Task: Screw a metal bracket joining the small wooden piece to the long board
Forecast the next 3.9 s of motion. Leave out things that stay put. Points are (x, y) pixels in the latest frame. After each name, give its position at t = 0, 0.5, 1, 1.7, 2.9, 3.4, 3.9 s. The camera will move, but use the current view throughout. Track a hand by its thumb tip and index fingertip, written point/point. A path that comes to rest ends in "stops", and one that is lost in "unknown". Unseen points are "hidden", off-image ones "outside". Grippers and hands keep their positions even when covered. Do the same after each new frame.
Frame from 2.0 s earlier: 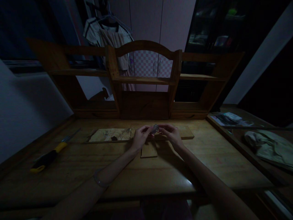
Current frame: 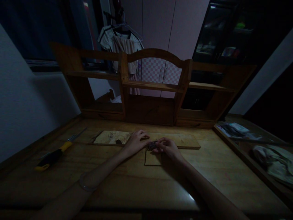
left hand: (151, 141)/(150, 138) (151, 141)/(150, 137) (150, 138)/(149, 138) (149, 139)/(149, 138) (97, 121)/(98, 121) unknown

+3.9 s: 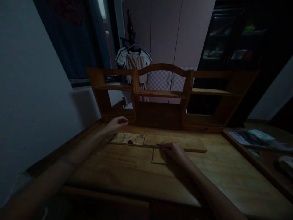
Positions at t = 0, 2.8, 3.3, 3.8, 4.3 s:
yellow and black screwdriver: hidden (82, 150) (130, 99) (165, 115) (161, 120)
left hand: (129, 124)/(128, 123) (157, 145)/(159, 142) stops
right hand: (164, 147)/(161, 146) (80, 148)/(76, 148) (126, 98)/(131, 92) (164, 113)/(167, 104) (161, 117)/(163, 112)

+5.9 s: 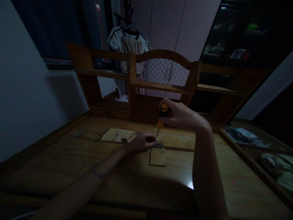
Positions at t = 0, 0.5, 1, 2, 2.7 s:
left hand: (156, 143)/(156, 142) (156, 143)/(157, 143) (155, 141)/(157, 143) (157, 147)/(155, 142) (156, 150)/(156, 135)
right hand: (162, 119)/(161, 111) (163, 113)/(161, 108) (158, 113)/(159, 108) (153, 111)/(160, 108) (156, 110)/(162, 111)

